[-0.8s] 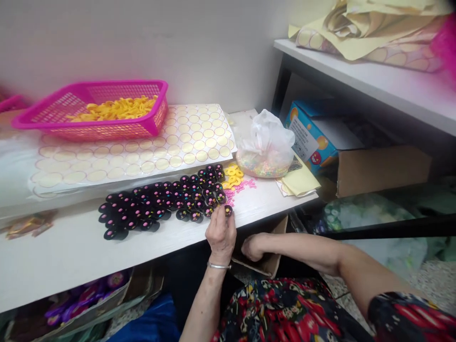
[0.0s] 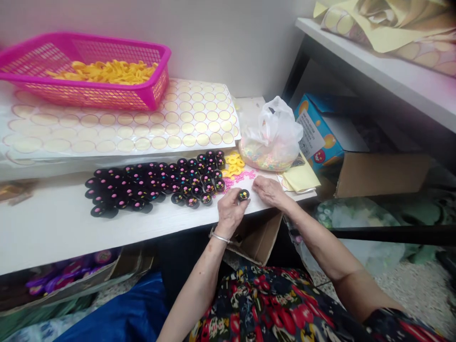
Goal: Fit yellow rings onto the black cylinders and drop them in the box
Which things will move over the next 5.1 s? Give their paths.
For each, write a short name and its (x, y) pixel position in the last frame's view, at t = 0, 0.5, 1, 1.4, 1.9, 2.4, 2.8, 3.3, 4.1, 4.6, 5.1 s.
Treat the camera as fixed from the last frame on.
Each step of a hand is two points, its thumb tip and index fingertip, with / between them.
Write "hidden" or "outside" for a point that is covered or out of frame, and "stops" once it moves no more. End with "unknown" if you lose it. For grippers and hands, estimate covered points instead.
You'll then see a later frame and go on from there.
black cylinder: (244, 195) (242, 195) (241, 195) (240, 197) (242, 198) (244, 197) (246, 199) (244, 195) (258, 227) (257, 227) (260, 234)
yellow ring: hidden hidden hidden hidden (241, 195) (245, 193) (246, 196) (242, 192) (256, 219) (257, 223) (261, 230)
left hand: (248, 200)/(244, 193) (247, 200)/(244, 193) (244, 201)/(243, 195) (245, 199)/(243, 194) (243, 201)/(243, 196) (241, 190)/(246, 194) (244, 191)/(245, 192) (249, 194)/(237, 188) (259, 227)/(263, 214) (262, 238)/(267, 215) (266, 244)/(270, 228)
right hand: (255, 186)/(255, 188) (256, 181)/(255, 185) (231, 170)/(232, 171) (237, 169)/(233, 166) (244, 197)/(240, 190) (243, 197)/(242, 191) (245, 187)/(244, 192) (247, 188)/(245, 193) (256, 205)/(243, 210) (260, 231)/(245, 216) (262, 240)/(248, 226)

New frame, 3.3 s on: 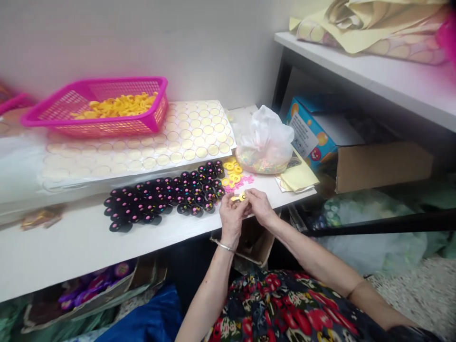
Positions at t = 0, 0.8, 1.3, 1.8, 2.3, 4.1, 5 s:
black cylinder: (242, 200) (255, 227) (255, 228) (259, 234) (259, 248) hidden hidden
yellow ring: (241, 198) (255, 222) (256, 226) (261, 232) (261, 246) hidden hidden
black cylinder: (209, 206) (209, 206) (209, 206) (209, 206) (209, 206) (209, 206) (217, 213)
left hand: (247, 199)/(236, 194) (257, 229)/(261, 217) (262, 240)/(265, 217) (266, 245)/(269, 229) (267, 254)/(270, 251) (216, 214)/(207, 212) (222, 215)/(215, 209)
right hand: (244, 193)/(244, 199) (253, 208)/(243, 215) (258, 233)/(244, 220) (261, 241)/(248, 230) (260, 255)/(249, 244) unknown

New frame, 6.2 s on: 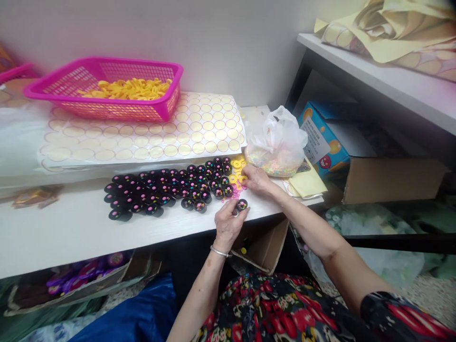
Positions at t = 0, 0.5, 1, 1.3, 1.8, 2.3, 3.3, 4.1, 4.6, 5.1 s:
black cylinder: (242, 204) (242, 207) (241, 208) (245, 209) (247, 209) (247, 209) (256, 240) (251, 251) hidden hidden
yellow ring: (242, 178) (244, 202) (242, 203) (246, 206) (247, 206) (246, 204) (258, 237) (255, 248) hidden hidden
black cylinder: (200, 206) (200, 206) (200, 206) (200, 206) (200, 206) (200, 206) (200, 206) (200, 206) (199, 210) (210, 209)
left hand: (247, 208)/(241, 202) (251, 210)/(246, 207) (251, 213)/(247, 207) (244, 198)/(245, 208) (244, 198)/(245, 205) (256, 211)/(248, 206) (266, 250)/(265, 236) (262, 258)/(263, 250) (205, 211)/(197, 209) (213, 212)/(208, 209)
right hand: (243, 182)/(243, 178) (249, 201)/(249, 199) (245, 201)/(246, 200) (245, 201)/(246, 195) (247, 200)/(246, 201) (249, 202)/(250, 204) (262, 247)/(251, 238) (253, 257)/(245, 246) unknown

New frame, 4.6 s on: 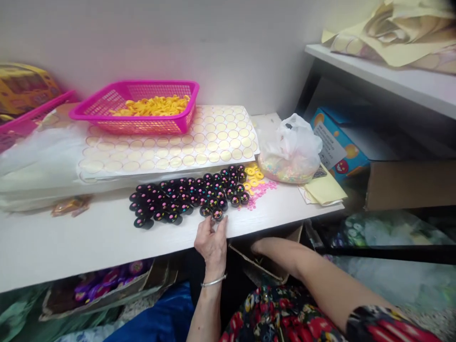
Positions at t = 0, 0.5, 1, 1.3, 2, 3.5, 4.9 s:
black cylinder: (217, 216) (228, 215) (259, 212) (259, 211) (259, 210) (268, 213) (270, 225)
yellow ring: hidden hidden hidden (251, 171) (259, 207) (268, 210) (271, 222)
left hand: (224, 217)/(215, 215) (232, 218)/(226, 215) (261, 216)/(257, 212) (262, 217)/(257, 210) (260, 216)/(260, 210) (265, 204)/(266, 206) (275, 231)/(277, 228)

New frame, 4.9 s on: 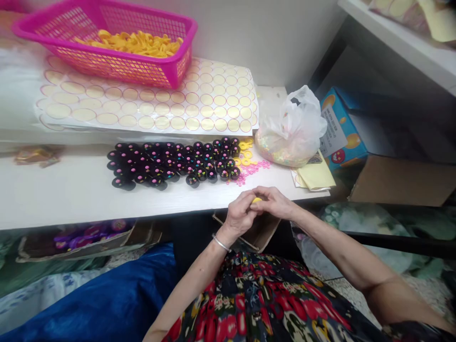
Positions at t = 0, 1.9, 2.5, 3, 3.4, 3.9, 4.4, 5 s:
black cylinder: (235, 173) (236, 189) (236, 189) (239, 189) (240, 190) (240, 191) (240, 190) (250, 201)
yellow ring: hidden hidden (244, 159) (239, 181) (240, 187) (240, 188) (242, 186) (251, 198)
left hand: (259, 209)/(261, 207) (238, 190)/(240, 182) (242, 194)/(238, 184) (231, 195)/(235, 184) (237, 186)/(240, 185) (238, 185)/(240, 188) (237, 183)/(241, 185) (253, 203)/(253, 204)
right hand: (253, 209)/(249, 202) (257, 243)/(257, 243) (243, 161)/(248, 162) (243, 182)/(242, 181) (240, 191)/(240, 191) (239, 190)/(240, 190) (249, 189)/(252, 186) (253, 207)/(256, 194)

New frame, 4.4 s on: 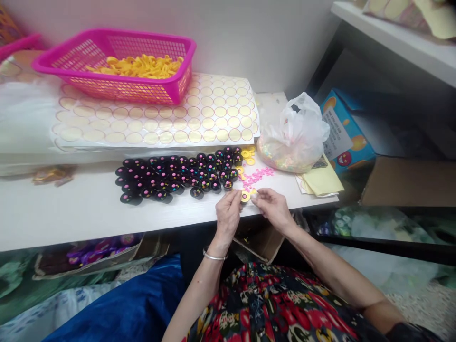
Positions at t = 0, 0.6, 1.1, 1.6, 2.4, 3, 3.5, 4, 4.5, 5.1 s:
black cylinder: (244, 199) (256, 210) (261, 223) (259, 231) (252, 240) hidden hidden hidden hidden hidden
yellow ring: (246, 196) (256, 207) (262, 220) (261, 229) (254, 236) hidden hidden hidden hidden hidden
black cylinder: (197, 192) (197, 192) (197, 192) (197, 192) (197, 192) (198, 193) (204, 201) (241, 200) (243, 201) (244, 204)
yellow ring: hidden hidden hidden hidden hidden hidden hidden (240, 167) (244, 196) (246, 202)
left hand: (241, 193)/(245, 194) (259, 213)/(258, 214) (266, 222)/(263, 226) (264, 233)/(264, 235) (236, 236)/(246, 230) (203, 193)/(198, 191) (210, 202)/(205, 197) (243, 204)/(242, 198) (238, 203)/(236, 198) (244, 199)/(241, 196)
right hand: (253, 198)/(256, 194) (258, 218)/(261, 203) (262, 234)/(249, 218) (258, 243)/(250, 229) (248, 246)/(244, 234) unknown

